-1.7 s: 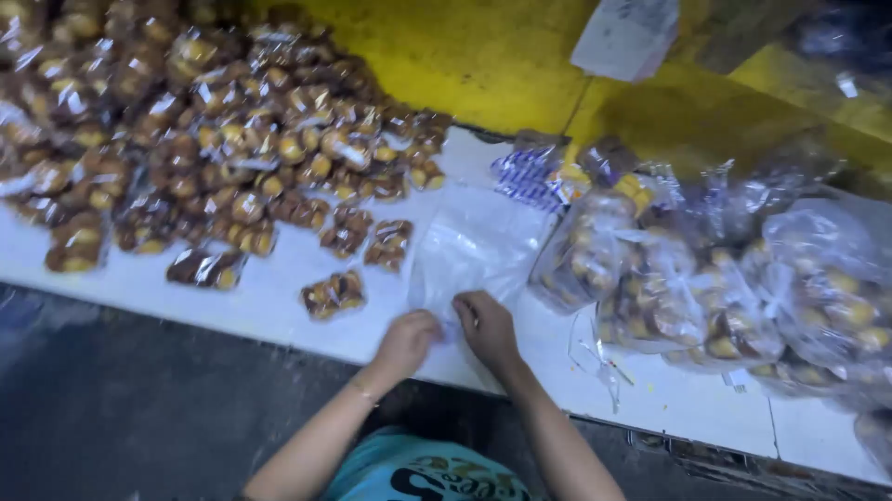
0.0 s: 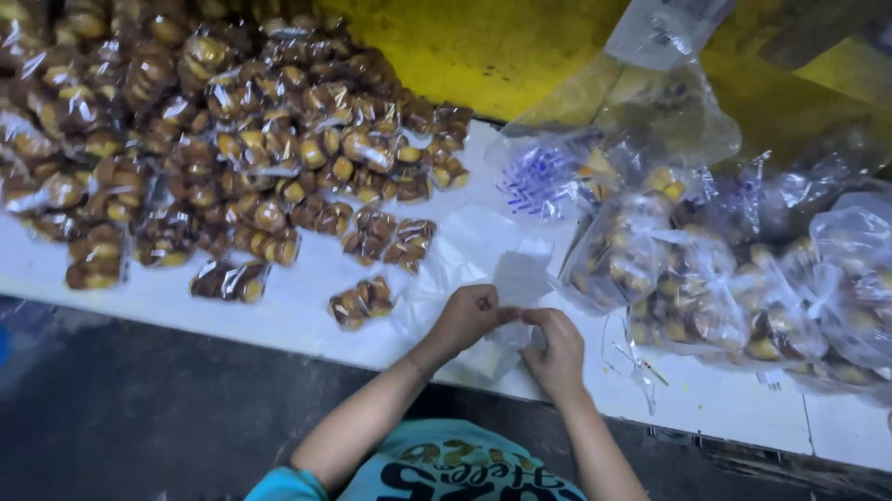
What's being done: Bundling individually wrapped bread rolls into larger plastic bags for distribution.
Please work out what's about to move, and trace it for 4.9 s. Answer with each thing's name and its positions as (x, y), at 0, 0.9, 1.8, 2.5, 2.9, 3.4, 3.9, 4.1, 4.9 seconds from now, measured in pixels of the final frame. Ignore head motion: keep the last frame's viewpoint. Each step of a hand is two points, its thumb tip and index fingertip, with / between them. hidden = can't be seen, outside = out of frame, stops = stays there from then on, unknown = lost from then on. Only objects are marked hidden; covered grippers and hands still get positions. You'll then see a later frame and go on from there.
translucent plastic carrier bag: (495, 317) (729, 266) (380, 261) (355, 339) (355, 340) (181, 243) (179, 215) (201, 212) (316, 251)
translucent plastic carrier bag: hidden hidden hidden hidden hidden hidden (464, 194) (464, 166) (464, 166)
left hand: (518, 311)/(497, 314) (484, 311)/(493, 275) (349, 261)/(355, 254) (344, 295)/(337, 264) (321, 294)/(313, 287) (60, 266)/(58, 254) (37, 198)/(24, 179) (4, 195)/outside (279, 223)/(278, 211)
right hand: (518, 342)/(523, 317) (625, 292)/(612, 277) (344, 264)/(358, 255) (365, 274)/(358, 262) (352, 245)/(337, 239) (559, 171)/(564, 152) (245, 206)/(217, 181) (326, 178)/(319, 172) (389, 215)/(396, 219)

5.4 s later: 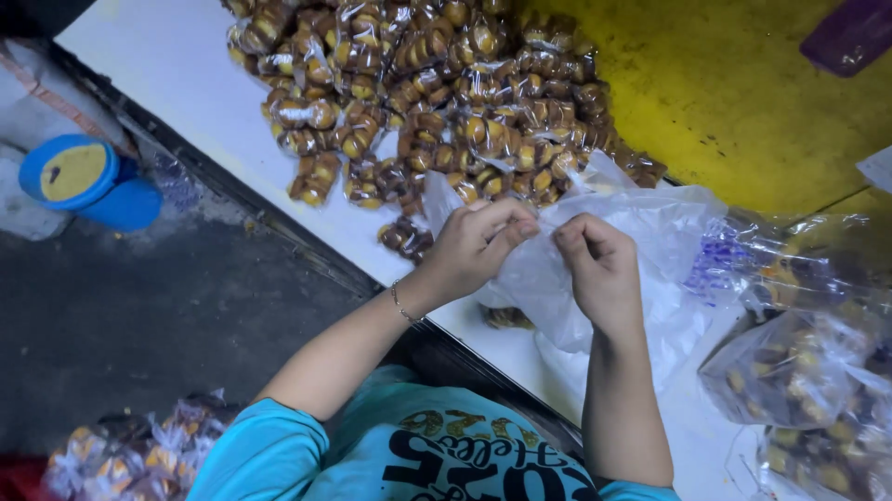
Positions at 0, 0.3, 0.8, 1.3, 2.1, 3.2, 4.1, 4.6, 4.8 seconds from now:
translucent plastic carrier bag: (537, 276) (425, 244) (480, 114) (459, 137) (431, 310) (464, 264) (418, 186) (359, 145) (362, 146)
wrapped bread roll pack: (572, 267) (572, 267) (572, 267) (572, 267) (572, 267) (572, 267) (544, 260) (539, 260) (539, 254)
wrapped bread roll pack: (537, 252) (537, 252) (537, 252) (537, 252) (537, 252) (537, 252) (528, 278) (525, 276) (526, 269)
left hand: (534, 235)/(535, 237) (414, 201)/(424, 210) (418, 119)/(418, 106) (445, 250)/(442, 249) (386, 272)/(387, 269) (462, 260)/(470, 263) (369, 136)/(390, 156) (336, 90)/(361, 123) (332, 88)/(354, 122)
right hand: (556, 224)/(550, 241) (471, 227)/(463, 230) (508, 166)/(520, 187) (485, 189)/(486, 150) (473, 369)/(473, 347) (472, 312)/(467, 312) (532, 278)/(570, 265) (533, 274)/(544, 273) (529, 269)/(540, 271)

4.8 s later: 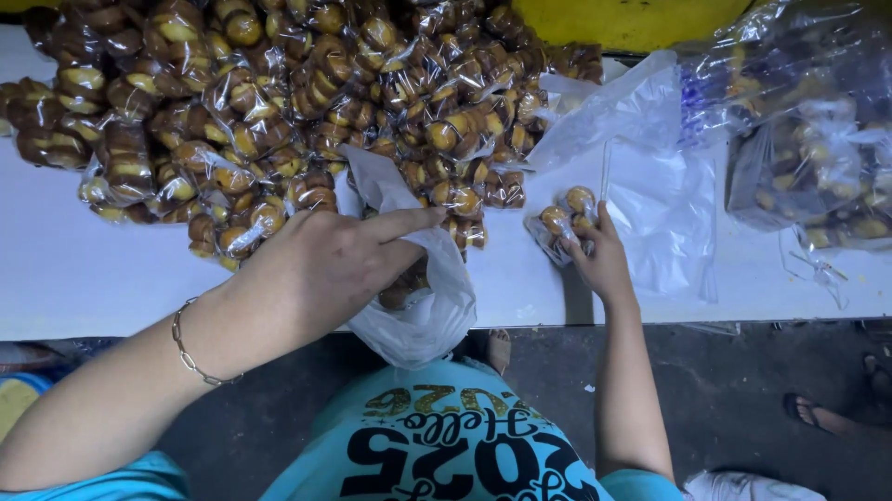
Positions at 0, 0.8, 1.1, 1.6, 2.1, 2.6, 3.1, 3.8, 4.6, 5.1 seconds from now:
translucent plastic carrier bag: (415, 285) (527, 369) (473, 373) (376, 429) (314, 363) (525, 347) (514, 319) (522, 280) (512, 304) (530, 273)
wrapped bread roll pack: (566, 223) (480, 294) (445, 340) hidden hidden hidden hidden hidden hidden hidden
wrapped bread roll pack: hidden hidden hidden hidden (418, 277) (600, 287) (501, 310) hidden hidden hidden
wrapped bread roll pack: hidden hidden hidden hidden hidden hidden hidden (438, 229) (452, 247) (559, 208)
left hand: (340, 249)/(387, 267) (536, 282)/(540, 323) (410, 360)/(457, 349) (328, 386)/(371, 346) (265, 363)/(313, 319) (504, 304)/(531, 266) (439, 281)/(451, 259) (455, 287)/(478, 254) (450, 310)/(469, 299) (485, 243)/(492, 224)
right hand: (564, 241)/(570, 234) (522, 270)/(525, 257) (484, 330)/(476, 318) (421, 341)/(412, 311) (425, 269)/(419, 252) (606, 313)/(596, 257) (459, 285)/(455, 294) (481, 306)/(479, 299) (473, 258)/(465, 232) (575, 236)/(575, 206)

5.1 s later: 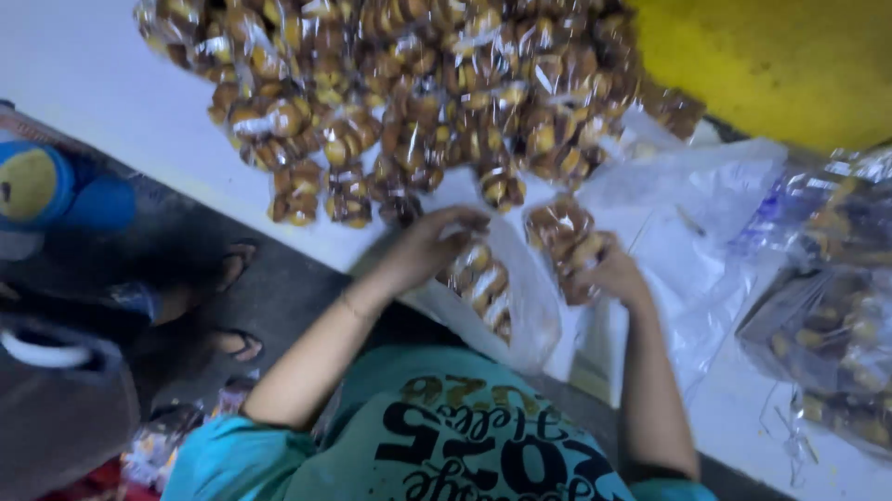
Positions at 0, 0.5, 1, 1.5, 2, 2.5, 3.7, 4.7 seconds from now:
translucent plastic carrier bag: (495, 292) (517, 319) (342, 265) (254, 223) (405, 321) (498, 341) (534, 291) (515, 292)
wrapped bread roll pack: (564, 244) (508, 313) hidden hidden hidden hidden hidden hidden
wrapped bread roll pack: (539, 212) (539, 212) (541, 208) (509, 258) (387, 289) hidden hidden hidden
wrapped bread roll pack: hidden hidden (475, 173) (475, 173) (475, 173) (564, 218) hidden hidden
left hand: (467, 242)/(484, 227) (534, 270)/(566, 236) (274, 193)/(304, 104) (229, 143)/(257, 56) (386, 239)/(385, 135) (496, 280)/(520, 189) (516, 265)/(513, 256) (501, 218)/(517, 233)
right hand: (568, 279)/(586, 250) (507, 359)/(483, 346) (540, 228)/(549, 200) (492, 253)/(524, 219) (388, 329)/(369, 318) (568, 246)/(561, 222) (575, 347)/(581, 318) (606, 249)/(578, 255)

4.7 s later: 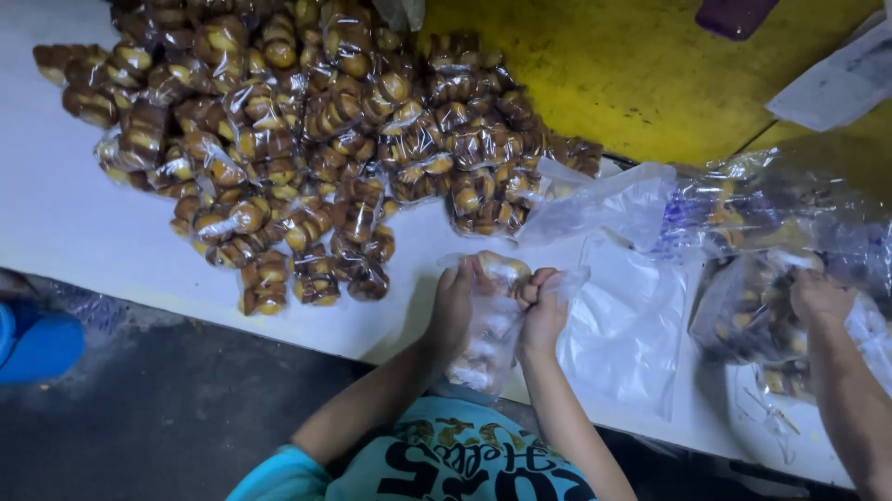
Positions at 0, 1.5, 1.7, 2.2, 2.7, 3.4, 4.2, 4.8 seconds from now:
translucent plastic carrier bag: (491, 323) (464, 332) (462, 325) (443, 311) (432, 310) (442, 306) (773, 384) (792, 349)
translucent plastic carrier bag: (602, 202) (602, 202) (602, 202) (602, 202) (602, 202) (602, 202) (615, 204) (521, 218)
left hand: (464, 259)/(481, 269) (473, 261)/(476, 275) (433, 264)/(441, 274) (482, 287)/(475, 302) (465, 278)/(460, 296) (398, 302)/(396, 283) (700, 163)/(665, 160) (473, 247)/(466, 181)
right hand: (559, 269)/(537, 280) (494, 323)/(489, 329) (514, 332)/(508, 338) (512, 288)/(511, 290) (474, 302)/(478, 304) (451, 285)/(452, 280) (808, 360)/(836, 356) (595, 220)/(592, 205)

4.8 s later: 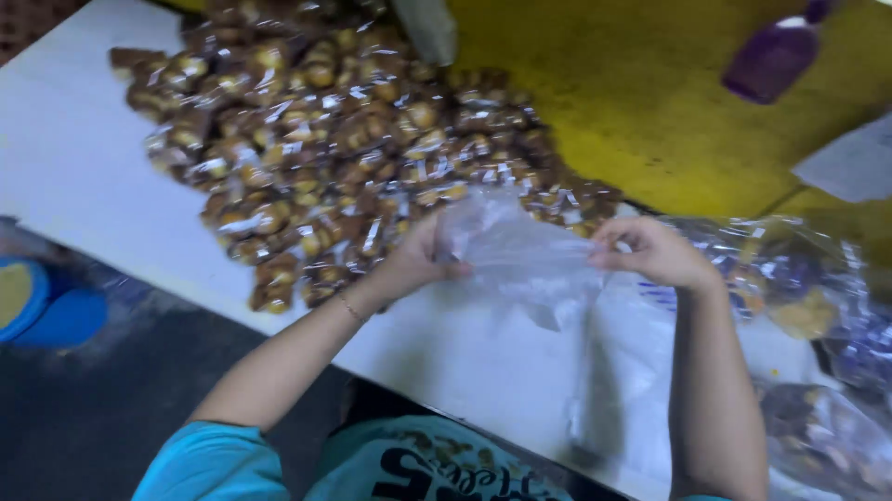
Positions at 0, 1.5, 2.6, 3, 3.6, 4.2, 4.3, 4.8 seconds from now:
translucent plastic carrier bag: (523, 257) (473, 206) (419, 331) (451, 388) (481, 383) (436, 362) (447, 337) (417, 351)
wrapped bread roll pack: hidden hidden (474, 225) (474, 225) (482, 212) (456, 322) (438, 326) (411, 344)
left hand: (468, 281)/(470, 216) (399, 270)/(424, 246) (347, 275)/(371, 261) (419, 330)/(407, 316) (438, 359)/(433, 362) (444, 289)/(441, 294) (444, 273)/(441, 277) (366, 338)/(396, 345)
right hand: (596, 268)/(594, 253) (526, 268)/(539, 283) (471, 369)/(461, 348) (485, 266)/(488, 226) (480, 237)/(471, 201) (457, 322)/(460, 309) (438, 346)/(437, 325) (457, 385)/(454, 378)

